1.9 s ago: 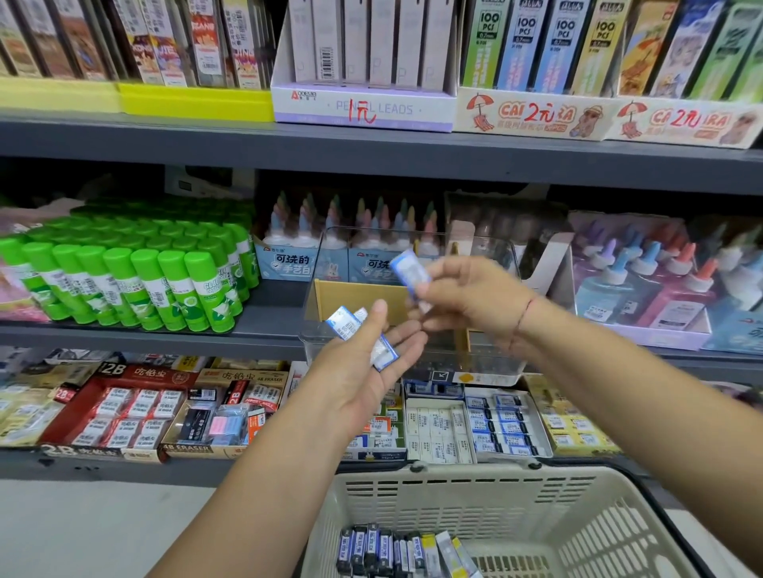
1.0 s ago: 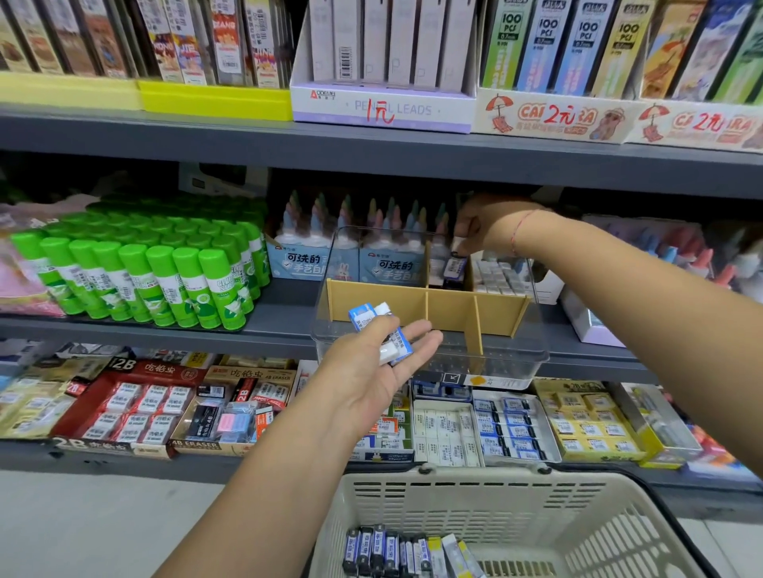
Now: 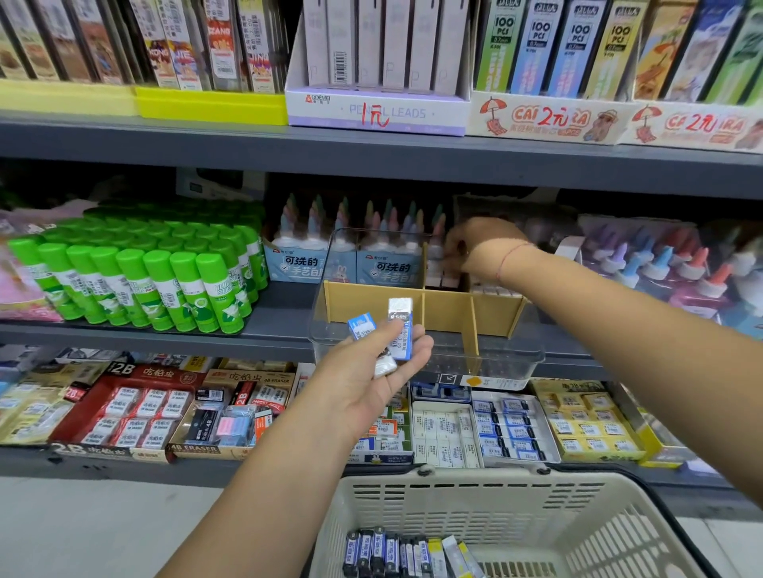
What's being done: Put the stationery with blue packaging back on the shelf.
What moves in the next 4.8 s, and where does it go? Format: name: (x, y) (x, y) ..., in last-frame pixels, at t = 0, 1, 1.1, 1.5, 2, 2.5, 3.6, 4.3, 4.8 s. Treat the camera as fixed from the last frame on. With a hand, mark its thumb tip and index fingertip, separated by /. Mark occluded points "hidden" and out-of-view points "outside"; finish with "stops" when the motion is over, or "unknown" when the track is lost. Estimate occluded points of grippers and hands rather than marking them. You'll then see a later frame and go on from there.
blue and white eraser: (367, 337) (396, 339) (395, 339) (392, 305) (461, 259) hidden hidden hidden hidden
left hand: (408, 326)/(412, 327) (405, 318)/(430, 323) (403, 315)/(428, 319) (389, 289)/(414, 291) (408, 339)/(409, 331) (402, 331)/(409, 332) (356, 542)/(330, 474) (350, 535)/(326, 473) (349, 535)/(325, 474)
right hand: (444, 261)/(449, 258) (432, 282)/(436, 276) (432, 281)/(436, 274) (397, 283)/(401, 310) (465, 255)/(467, 248) (445, 276)/(447, 267) outside outside outside

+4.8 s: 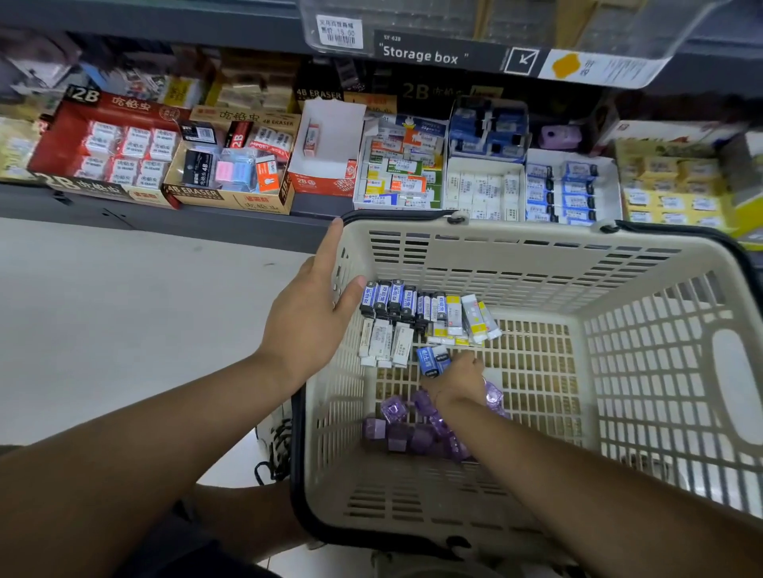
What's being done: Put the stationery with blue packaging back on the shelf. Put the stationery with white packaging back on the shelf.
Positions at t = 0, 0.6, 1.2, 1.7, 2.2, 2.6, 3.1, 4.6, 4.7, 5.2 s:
blue and white eraser: (442, 359) (480, 315) outside outside outside hidden hidden hidden hidden hidden
blue and white eraser: (427, 361) (452, 299) (543, 65) outside outside outside outside hidden hidden hidden
left hand: (361, 273)/(333, 210) (482, 266)/(455, 254) (548, 8)/outside outside outside outside outside (375, 225)/(347, 165) (365, 259)/(331, 202) (357, 270)/(319, 211)
right hand: (423, 378)/(456, 363) (442, 326)/(472, 302) outside outside outside outside outside (432, 282)/(434, 304) (406, 338)/(413, 350) (371, 323)/(388, 346)

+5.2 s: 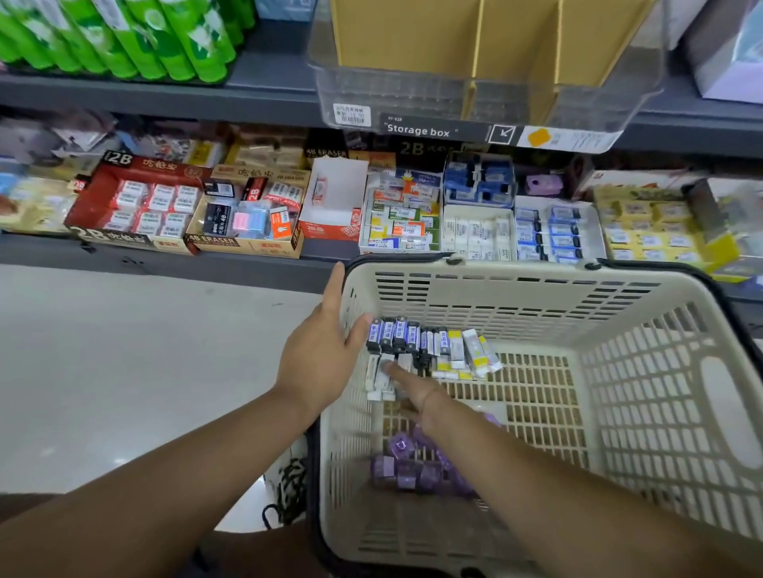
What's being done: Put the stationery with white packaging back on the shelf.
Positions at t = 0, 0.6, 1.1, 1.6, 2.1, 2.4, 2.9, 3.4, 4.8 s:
bunch of white erasers: (385, 377) (389, 374) (394, 377) (501, 243) (552, 159) (560, 116) outside outside (427, 32)
white eraser: hidden hidden hidden hidden hidden (585, 117) outside (496, 30) outside
left hand: (365, 309)/(331, 257) (365, 310)/(331, 258) (367, 311)/(335, 258) (465, 186)/(462, 228) (540, 142)/(550, 162) (554, 100)/(556, 131) outside/(466, 34) outside/(449, 31) (452, 8)/(453, 58)
right hand: (377, 359)/(393, 382) (371, 372)/(401, 377) (367, 388)/(397, 387) (437, 277)/(431, 277) (509, 164)/(468, 196) (552, 115)/(507, 150) outside/(568, 16) (492, 13)/(500, 3) outside

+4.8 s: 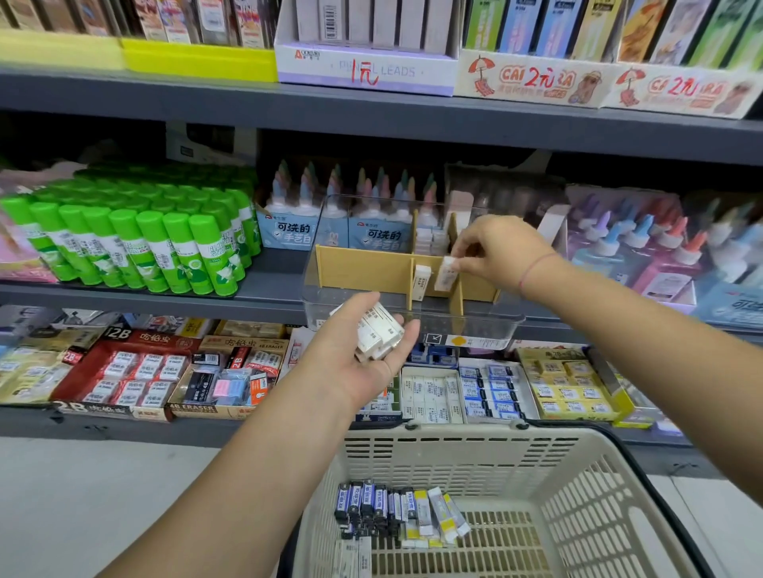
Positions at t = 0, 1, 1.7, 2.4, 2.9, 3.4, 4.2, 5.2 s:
bunch of white erasers: (376, 331) (391, 322) (397, 328) (384, 335) (385, 340) (395, 333) (389, 337) (392, 341)
white eraser: hidden hidden hidden hidden (405, 309) (425, 301) (438, 279) (437, 289)
left hand: (391, 289)/(395, 304) (403, 286)/(423, 299) (401, 282)/(421, 295) (404, 310)/(406, 313) (416, 306)/(427, 309) (423, 310)/(424, 305) (416, 319)/(412, 318) (422, 323)/(418, 324)
right hand: (448, 258)/(453, 256) (401, 328)/(417, 317) (432, 284)/(433, 271) (414, 273)/(424, 269) (397, 343)/(409, 327) (421, 314)/(418, 307) (432, 271)/(436, 263) (433, 274)/(436, 265)

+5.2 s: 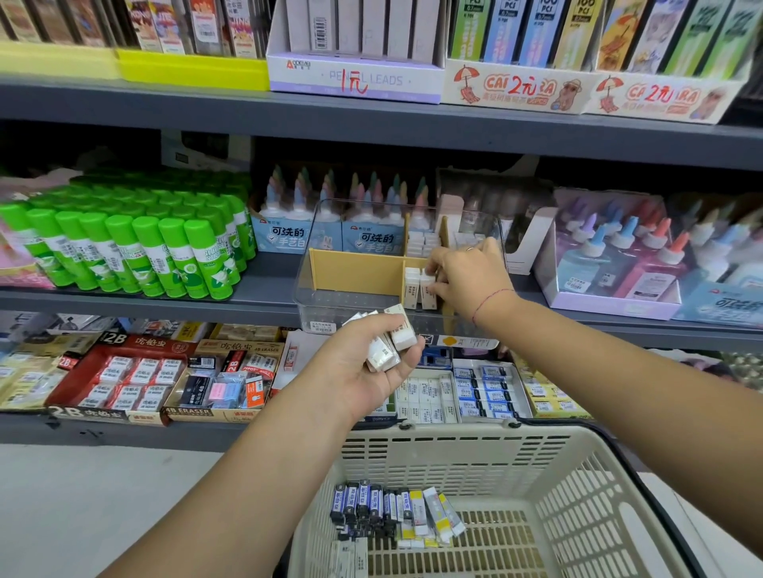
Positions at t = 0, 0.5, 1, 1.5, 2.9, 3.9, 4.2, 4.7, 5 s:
bunch of white erasers: (384, 341) (384, 339) (382, 341) (375, 335) (370, 337) (375, 328) (378, 326) (358, 336) (361, 333)
white eraser: hidden hidden hidden (389, 307) (438, 293) (441, 283) stops
white eraser: hidden hidden hidden hidden hidden (382, 307) (391, 300) (430, 260) (416, 285)
left hand: (412, 324)/(409, 324) (413, 323)/(409, 322) (412, 324)/(406, 324) (403, 314)/(404, 313) (395, 302)/(399, 318) (389, 290)/(407, 289) (395, 289)/(421, 293) (371, 302)/(386, 304) (370, 299)/(385, 305)
right hand: (424, 276)/(427, 267) (423, 276)/(428, 267) (425, 278)/(437, 274) (388, 327)/(402, 328) (427, 282)/(441, 277) (385, 334)/(394, 330) (387, 318)/(394, 319) (438, 259)/(438, 256) (416, 276)/(414, 265)

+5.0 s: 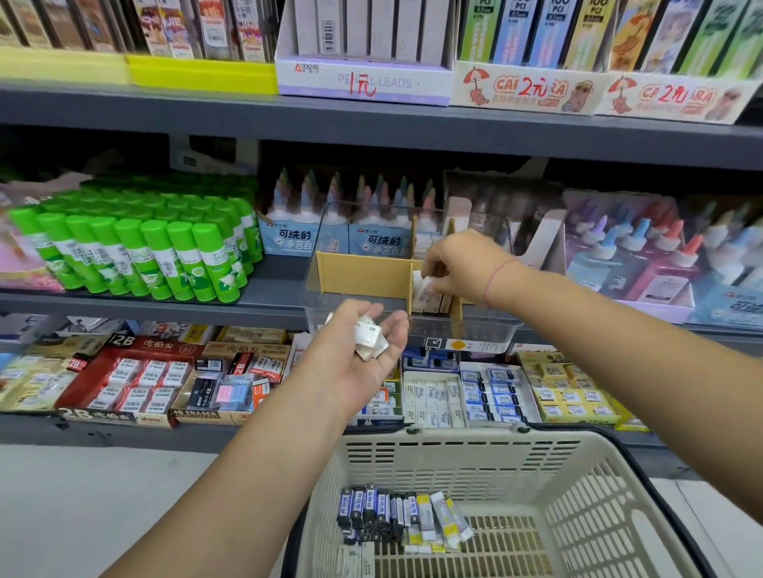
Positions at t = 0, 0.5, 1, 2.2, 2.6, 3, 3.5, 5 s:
bunch of white erasers: (368, 337) (380, 330) (384, 328) (389, 332) (392, 330) (392, 324) (385, 328) (430, 289)
white eraser: hidden hidden (395, 311) (436, 297) (436, 297) (436, 296) (436, 295) hidden
white eraser: hidden hidden hidden hidden (420, 334) (448, 299) (457, 289) hidden
left hand: (379, 303)/(393, 308) (388, 293)/(409, 302) (392, 294)/(414, 288) (386, 301)/(407, 311) (426, 303)/(434, 315) (413, 315)/(422, 311) (403, 308)/(409, 317) (415, 337)/(395, 288)
right hand: (424, 279)/(422, 268) (409, 268)/(419, 268) (395, 331)/(398, 329) (426, 276)/(440, 275) (403, 348)/(391, 308) (441, 281)/(451, 273) (453, 275)/(459, 269) (424, 294)/(428, 283)

